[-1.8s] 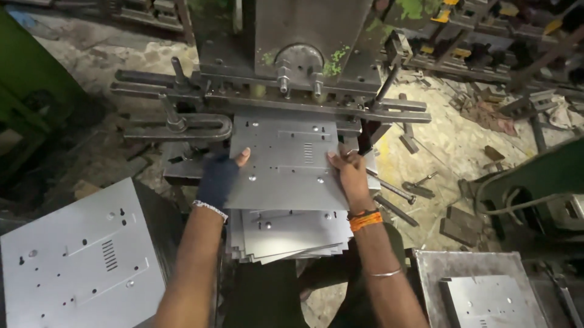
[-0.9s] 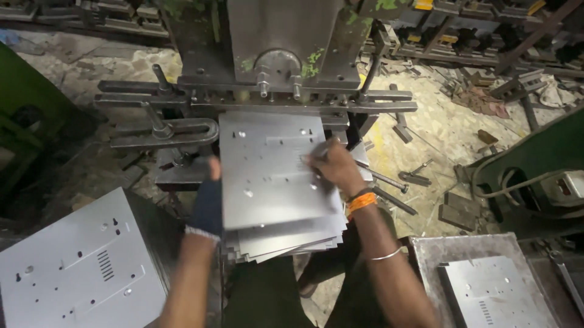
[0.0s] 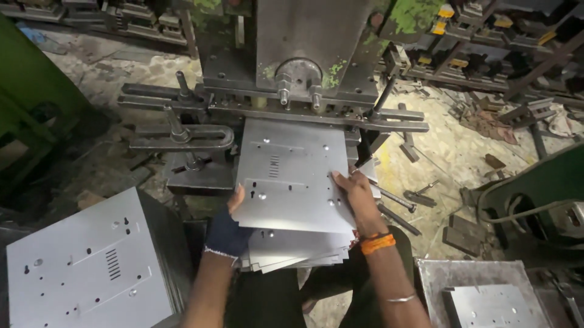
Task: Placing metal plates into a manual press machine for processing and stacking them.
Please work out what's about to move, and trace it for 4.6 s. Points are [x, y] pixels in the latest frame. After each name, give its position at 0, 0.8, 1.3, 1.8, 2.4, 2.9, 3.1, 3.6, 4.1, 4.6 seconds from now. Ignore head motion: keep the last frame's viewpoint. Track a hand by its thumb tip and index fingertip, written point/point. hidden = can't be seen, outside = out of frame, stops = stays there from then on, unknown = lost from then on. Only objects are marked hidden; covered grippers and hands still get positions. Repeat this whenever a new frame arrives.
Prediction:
perforated metal plate: [294, 173] [286, 169] [282, 181] [292, 231] stops
perforated metal plate: [87, 270] [87, 270] [87, 270] [82, 280] [77, 269] [281, 193] [294, 169] [287, 165] [285, 169] [287, 227]
left hand: [240, 188]/[258, 184] [228, 178]/[241, 168] [203, 210]/[197, 198] [45, 271]/[23, 286] [52, 267]/[32, 280] [233, 209]/[237, 198] [260, 177]/[260, 174] [242, 166]/[241, 167] [235, 169]/[246, 167] [222, 199]/[255, 197]
right hand: [334, 172]/[338, 176] [324, 162]/[323, 154] [321, 166]/[324, 161] [121, 260]/[146, 233] [128, 251]/[125, 236] [331, 192]/[329, 180] [343, 171]/[338, 165] [329, 163]/[331, 157] [322, 162]/[334, 155] [270, 210]/[265, 162]

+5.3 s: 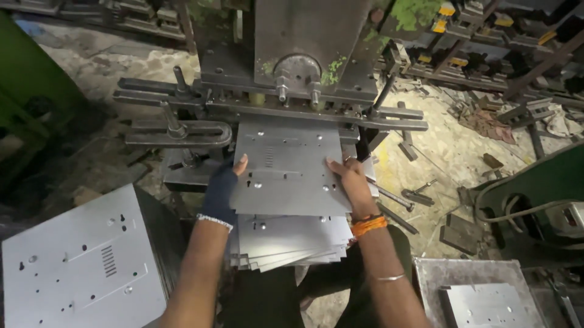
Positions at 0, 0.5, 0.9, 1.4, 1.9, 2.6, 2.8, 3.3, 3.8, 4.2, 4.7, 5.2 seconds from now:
perforated metal plate: [290, 164] [281, 163] [269, 179] [264, 227] stops
perforated metal plate: [82, 268] [82, 268] [82, 268] [80, 276] [84, 275] [282, 168] [281, 166] [281, 166] [278, 222] [285, 182] [281, 167] [281, 165]
left hand: [243, 158]/[244, 166] [235, 158]/[235, 158] [220, 174]/[216, 172] [29, 269]/[20, 293] [60, 264]/[46, 277] [245, 168]/[240, 178] [239, 165]/[238, 167] [233, 168]/[241, 162] [248, 214]/[259, 211] [253, 177]/[258, 183] [244, 153]/[236, 151] [244, 148]/[234, 141]
right hand: [330, 162]/[330, 168] [320, 160]/[324, 167] [311, 171]/[317, 166] [114, 260]/[138, 232] [140, 250]/[137, 238] [329, 165]/[329, 160] [325, 162]/[324, 162] [313, 159]/[329, 151] [264, 209]/[261, 159] [330, 173]/[337, 168] [324, 159]/[323, 151] [323, 156]/[320, 150]

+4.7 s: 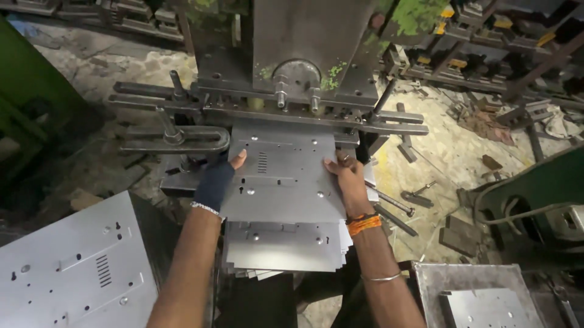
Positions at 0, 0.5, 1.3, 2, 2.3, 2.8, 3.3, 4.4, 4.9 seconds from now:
perforated metal plate: [284, 170] [284, 168] [269, 238] stops
perforated metal plate: [75, 277] [75, 277] [77, 287] [124, 253] [265, 209] [283, 170] [281, 170] [286, 205] [292, 175]
left hand: [246, 156]/[237, 153] [246, 150]/[235, 143] [35, 275]/[10, 296] [86, 255]/[73, 250] [216, 215]/[223, 199] [246, 163]/[240, 171] [241, 160]/[239, 159] [253, 211]/[258, 197] [254, 180]/[253, 173]
right hand: [326, 162]/[325, 154] [325, 159]/[322, 153] [118, 273]/[136, 246] [194, 236]/[195, 223] [316, 201]/[320, 188] [327, 165]/[330, 162] [324, 165]/[321, 158] [299, 188]/[308, 164] [337, 170]/[335, 161]

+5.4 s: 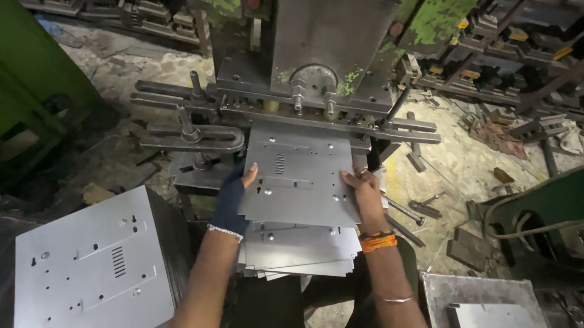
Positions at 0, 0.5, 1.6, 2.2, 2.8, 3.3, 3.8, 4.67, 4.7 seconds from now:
perforated metal plate: [299, 173] [294, 172] [299, 212] [306, 252] stops
perforated metal plate: [93, 268] [93, 268] [93, 268] [79, 267] [256, 218] [295, 175] [290, 174] [281, 238] [286, 233]
left hand: [254, 165]/[260, 165] [246, 165]/[250, 162] [153, 206]/[144, 197] [41, 249]/[33, 273] [193, 230]/[198, 222] [255, 166]/[245, 171] [249, 165]/[249, 171] [220, 185]/[261, 189] [221, 186]/[265, 191]
right hand: [345, 173]/[345, 164] [337, 173]/[336, 164] [288, 191]/[290, 181] [93, 277]/[123, 235] [303, 215]/[306, 198] [337, 172]/[335, 165] [331, 172]/[331, 165] [286, 201]/[280, 159] [283, 204]/[278, 159]

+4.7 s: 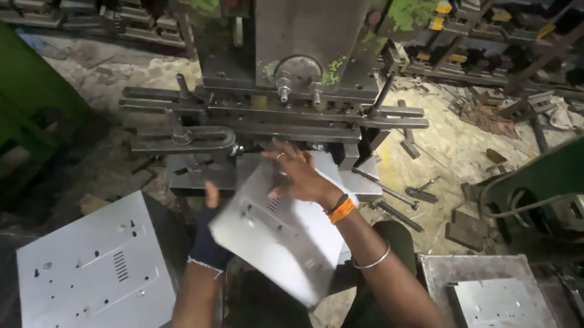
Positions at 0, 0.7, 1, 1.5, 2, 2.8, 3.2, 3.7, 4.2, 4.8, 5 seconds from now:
perforated metal plate: [278, 228] [295, 173] [289, 172] [285, 168] [286, 170] [280, 224] stops
perforated metal plate: [95, 272] [95, 272] [95, 272] [95, 272] [95, 272] [96, 283] [75, 277] [264, 219] [285, 169] stops
left hand: [210, 187]/[255, 188] [260, 162]/[263, 161] [254, 156]/[236, 148] [249, 153]/[232, 138] [249, 154]/[238, 146] [56, 270]/[36, 291] [45, 265]/[42, 287] [203, 223]/[212, 213] [249, 166]/[246, 174] [245, 163]/[245, 161] [240, 165]/[245, 168]
right hand: [274, 199]/[265, 155] [336, 160]/[337, 151] [330, 154]/[333, 154] [325, 152]/[331, 147] [322, 153]/[321, 150] [132, 270]/[151, 242] [113, 270]/[127, 238] [310, 205]/[307, 200] [329, 163]/[329, 157] [325, 162]/[323, 154] [316, 162]/[333, 152]

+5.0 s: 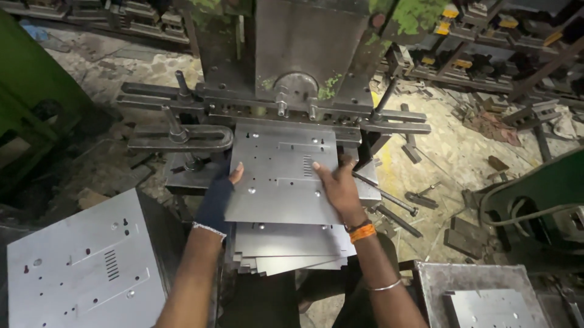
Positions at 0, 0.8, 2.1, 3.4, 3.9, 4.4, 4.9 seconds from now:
perforated metal plate: [285, 172] [295, 209] [279, 171] [255, 247] stops
perforated metal plate: [86, 272] [86, 272] [86, 272] [137, 249] [289, 177] [288, 172] [286, 171]
left hand: [240, 165]/[245, 168] [262, 207]/[263, 202] [240, 160]/[241, 164] [79, 261]/[77, 254] [253, 178]/[249, 174] [247, 163]/[243, 167] [246, 161]/[242, 161]
right hand: [318, 165]/[336, 155] [308, 190]/[330, 163] [325, 158]/[327, 164] [196, 260]/[194, 234] [333, 180]/[332, 174] [329, 171]/[333, 176] [325, 170]/[327, 170]

